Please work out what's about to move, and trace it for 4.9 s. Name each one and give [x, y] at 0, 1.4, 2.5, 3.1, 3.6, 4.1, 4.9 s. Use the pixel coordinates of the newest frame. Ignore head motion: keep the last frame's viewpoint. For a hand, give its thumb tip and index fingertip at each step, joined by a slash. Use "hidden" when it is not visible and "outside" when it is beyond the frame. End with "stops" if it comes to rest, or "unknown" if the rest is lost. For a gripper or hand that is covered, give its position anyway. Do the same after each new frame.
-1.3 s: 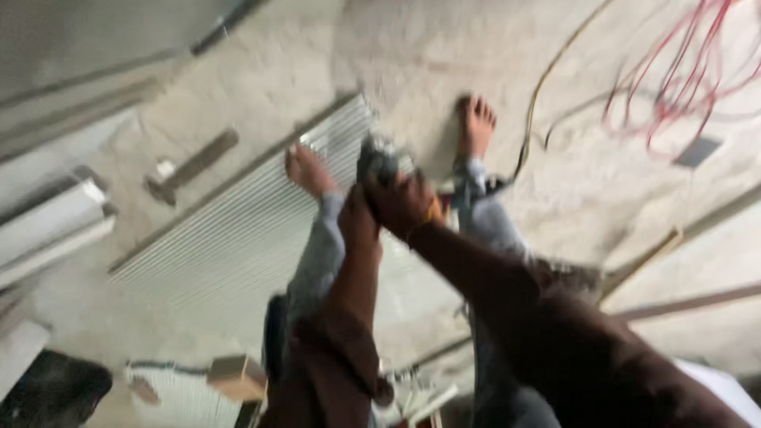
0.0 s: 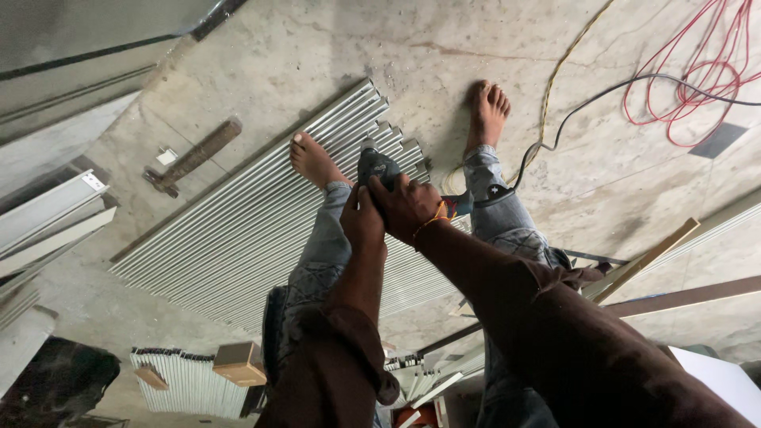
dark green corded electric drill: [379, 171] [390, 176] [391, 173] [405, 184] [402, 181] stops
left hand: [361, 189]/[363, 183] [375, 194]/[376, 188] [373, 191]/[384, 184] [388, 203]/[390, 196] [389, 201]/[387, 193] stops
right hand: [379, 209]/[371, 180] [392, 212]/[385, 184] [389, 201]/[384, 181] [405, 215]/[402, 191] [406, 218]/[398, 189] [404, 218]/[397, 187] [401, 218]/[394, 192]

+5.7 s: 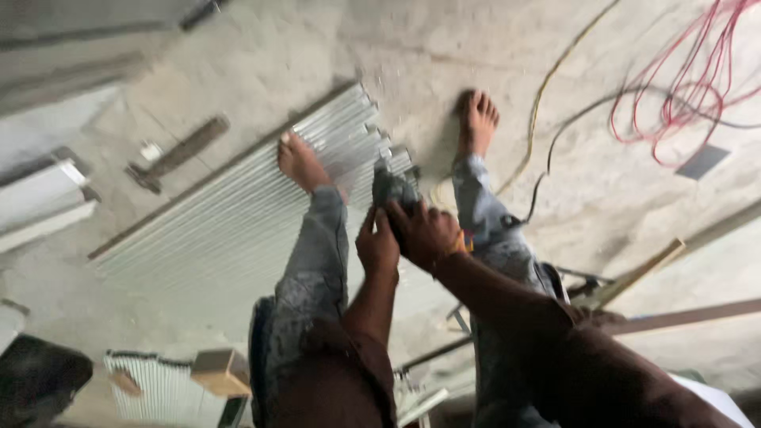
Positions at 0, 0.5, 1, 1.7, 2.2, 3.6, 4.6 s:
dark green corded electric drill: [394, 193] [391, 200] [392, 194] [394, 197] [411, 203] [408, 188] [415, 205]
left hand: [380, 211]/[376, 208] [381, 215]/[376, 212] [380, 209]/[376, 206] [381, 214]/[380, 209] [400, 218]/[396, 214] [394, 204]/[394, 200] [404, 219]/[400, 213]
right hand: [398, 231]/[389, 204] [395, 237]/[390, 210] [394, 233]/[391, 201] [398, 225]/[394, 203] [416, 233]/[411, 208] [408, 225]/[404, 204] [418, 239]/[412, 212]

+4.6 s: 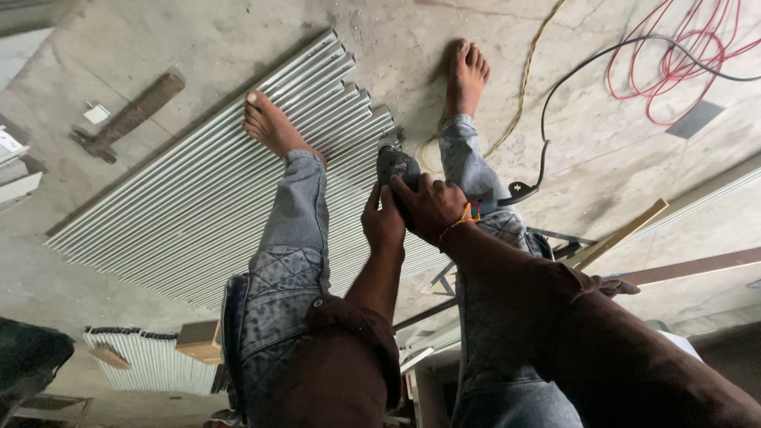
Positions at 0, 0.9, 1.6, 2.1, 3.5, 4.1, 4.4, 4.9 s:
dark green corded electric drill: [397, 170] [422, 196] [455, 234] [416, 274] [396, 190] [396, 187] [395, 185] [396, 179]
left hand: [385, 186]/[381, 179] [408, 211]/[408, 201] [443, 248]/[433, 231] [401, 283]/[398, 258] [382, 201]/[378, 193] [381, 195]/[377, 190] [377, 191]/[376, 186] [382, 212]/[384, 208]
right hand: [401, 207]/[394, 177] [453, 235]/[427, 197] [508, 278]/[491, 236] [454, 322]/[443, 284] [425, 226]/[417, 191] [424, 225]/[417, 188] [428, 215]/[414, 183] [428, 206]/[415, 180]

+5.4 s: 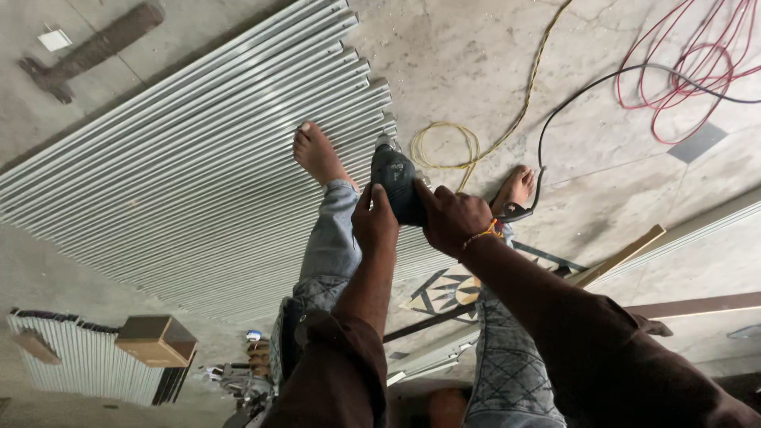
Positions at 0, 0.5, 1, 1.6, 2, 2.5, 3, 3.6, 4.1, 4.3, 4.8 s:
dark green corded electric drill: [395, 180] [394, 176] [397, 185] [400, 189] [398, 187] [396, 176] [402, 204] [400, 200] [398, 197] [394, 188] [405, 209]
left hand: [377, 187]/[374, 184] [373, 181]/[374, 180] [379, 193]/[381, 192] [380, 194]/[381, 192] [378, 190]/[379, 188] [372, 184]/[380, 184] [382, 211]/[382, 206] [379, 206]/[380, 199] [375, 204]/[382, 201] [372, 191]/[380, 192] [385, 220]/[388, 213]
right hand: [428, 219]/[417, 180] [430, 211]/[418, 177] [433, 237]/[419, 209] [434, 226]/[421, 191] [434, 218]/[420, 186] [430, 205]/[413, 174] [436, 235]/[423, 204] [431, 229]/[419, 200] [430, 222]/[417, 193] [424, 214]/[412, 185] [439, 240]/[425, 208]

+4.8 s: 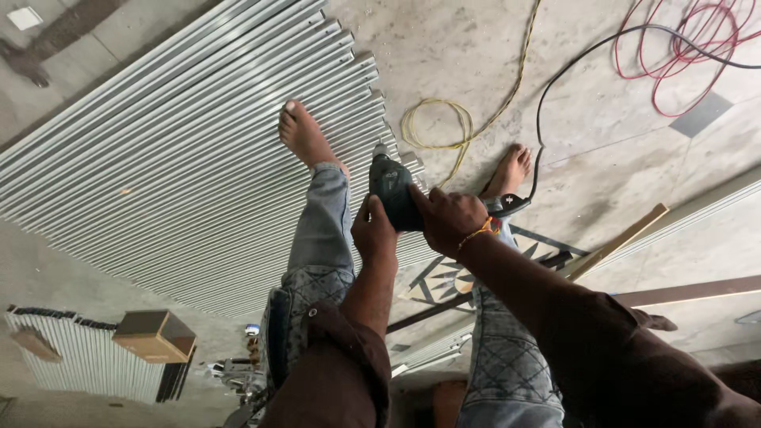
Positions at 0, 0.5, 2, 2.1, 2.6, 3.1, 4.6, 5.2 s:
dark green corded electric drill: [392, 188] [392, 184] [401, 192] [400, 192] [398, 184] [404, 203] [408, 212] [404, 207]
left hand: [372, 200]/[377, 194] [370, 192]/[374, 187] [379, 201]/[385, 197] [377, 200]/[384, 197] [376, 191]/[382, 189] [384, 215]/[394, 214] [388, 224]/[396, 220] [384, 217]/[391, 215]
right hand: [428, 218]/[413, 185] [426, 210]/[411, 181] [431, 217]/[419, 190] [431, 215]/[417, 188] [430, 205]/[414, 178] [437, 230]/[424, 202] [440, 235]/[427, 212] [436, 231]/[422, 204]

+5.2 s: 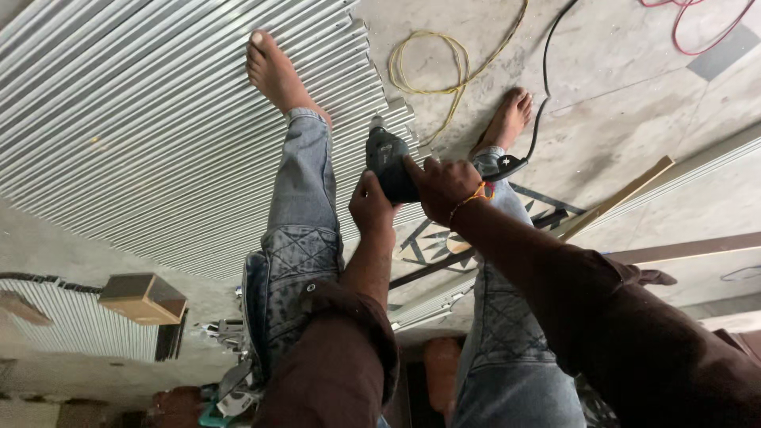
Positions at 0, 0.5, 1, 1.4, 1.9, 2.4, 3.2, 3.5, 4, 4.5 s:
dark green corded electric drill: [389, 160] [387, 159] [381, 148] [389, 159] [402, 174] [498, 204] [416, 185] [407, 169] [410, 164] [407, 159]
left hand: [367, 172]/[375, 170] [365, 168]/[371, 166] [357, 161]/[365, 159] [363, 169]/[371, 167] [378, 183]/[382, 178] [478, 211]/[465, 199] [397, 194]/[394, 184] [390, 175]/[388, 166] [393, 170]/[390, 162] [388, 161]/[389, 157]
right hand: [423, 186]/[408, 156] [422, 180]/[405, 152] [411, 170]/[399, 143] [421, 180]/[407, 152] [438, 206]/[423, 172] [540, 246]/[527, 203] [452, 219]/[437, 185] [443, 200]/[427, 168] [444, 196]/[431, 162] [445, 183]/[428, 153]

